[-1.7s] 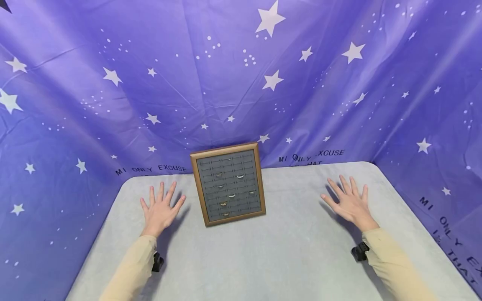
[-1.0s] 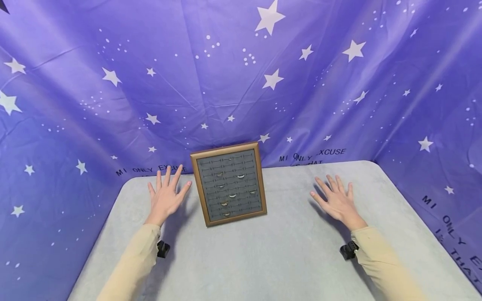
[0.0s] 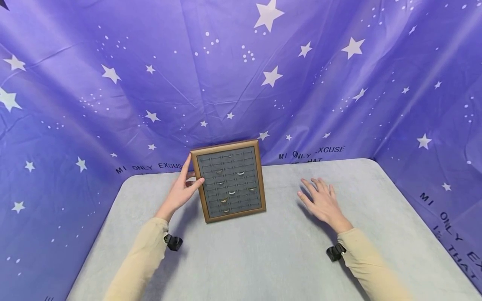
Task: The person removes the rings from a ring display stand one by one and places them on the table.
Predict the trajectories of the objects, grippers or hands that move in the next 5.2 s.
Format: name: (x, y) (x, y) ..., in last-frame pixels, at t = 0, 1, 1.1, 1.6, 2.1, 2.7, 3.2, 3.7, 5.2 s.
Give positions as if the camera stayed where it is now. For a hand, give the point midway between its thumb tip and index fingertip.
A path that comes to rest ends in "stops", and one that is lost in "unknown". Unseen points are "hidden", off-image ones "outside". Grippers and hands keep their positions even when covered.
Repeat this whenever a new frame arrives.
thin metal ring: (219, 173) (219, 173) (219, 173) (219, 173) (219, 173) (219, 173) (218, 173) (218, 174) (230, 181)
right hand: (305, 186) (268, 170) (264, 169) (244, 169) (225, 174) (220, 173) (220, 174) (220, 174) (232, 181)

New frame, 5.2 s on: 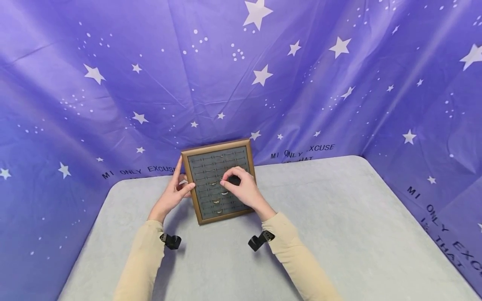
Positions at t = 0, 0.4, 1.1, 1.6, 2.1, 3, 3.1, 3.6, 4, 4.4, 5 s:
thin metal ring: (222, 182) (237, 188) (258, 193) (280, 192) (286, 195) stops
right hand: (225, 182) (240, 189) (261, 196) (285, 194) (291, 198) (295, 197) (295, 197) (294, 196) (291, 190) (276, 187) (258, 181)

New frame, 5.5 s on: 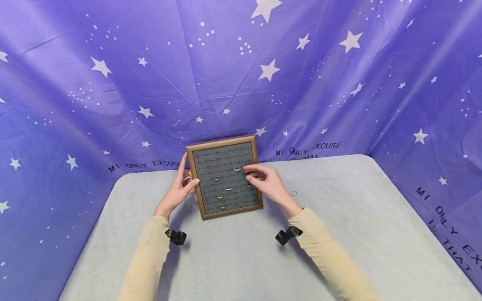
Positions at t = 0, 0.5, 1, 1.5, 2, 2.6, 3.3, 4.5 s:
shiny silver ring: (236, 170) (236, 170) (237, 171) (237, 173) (237, 177) (246, 182) (257, 185) (272, 195)
right hand: (249, 173) (240, 170) (239, 173) (240, 176) (241, 181) (251, 186) (261, 189) (275, 197)

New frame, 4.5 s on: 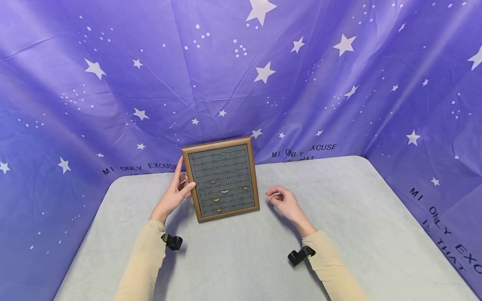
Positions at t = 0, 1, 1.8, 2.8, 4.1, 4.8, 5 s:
shiny silver ring: (268, 196) (286, 196) (302, 196) (300, 195) hidden (299, 195) (299, 195)
right hand: (272, 198) (290, 197) (306, 196) (306, 196) (281, 190) (257, 185) (252, 185)

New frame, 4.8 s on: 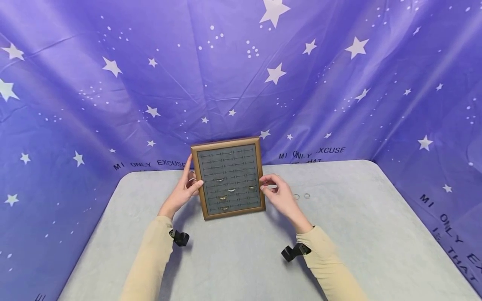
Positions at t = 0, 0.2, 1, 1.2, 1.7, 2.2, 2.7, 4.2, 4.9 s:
thin metal ring: (221, 180) (221, 180) (221, 180) (221, 180) (221, 180) (220, 182) (220, 183) (239, 189) (251, 195)
right hand: (265, 185) (259, 185) (237, 184) (232, 183) (224, 182) (222, 183) (223, 185) (244, 189) (254, 195)

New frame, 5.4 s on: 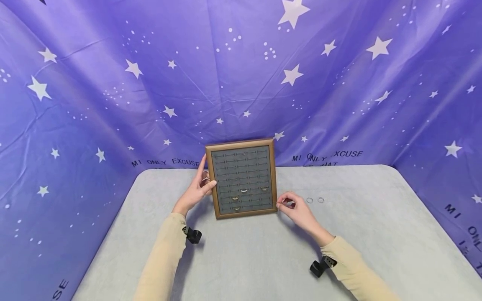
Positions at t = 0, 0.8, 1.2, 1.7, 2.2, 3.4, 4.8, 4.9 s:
thin metal ring: (277, 204) (305, 203) (322, 201) (331, 200) (332, 200) hidden (331, 200) (331, 200)
right hand: (282, 206) (311, 205) (328, 203) (337, 199) (337, 201) (331, 191) (274, 192) (270, 194)

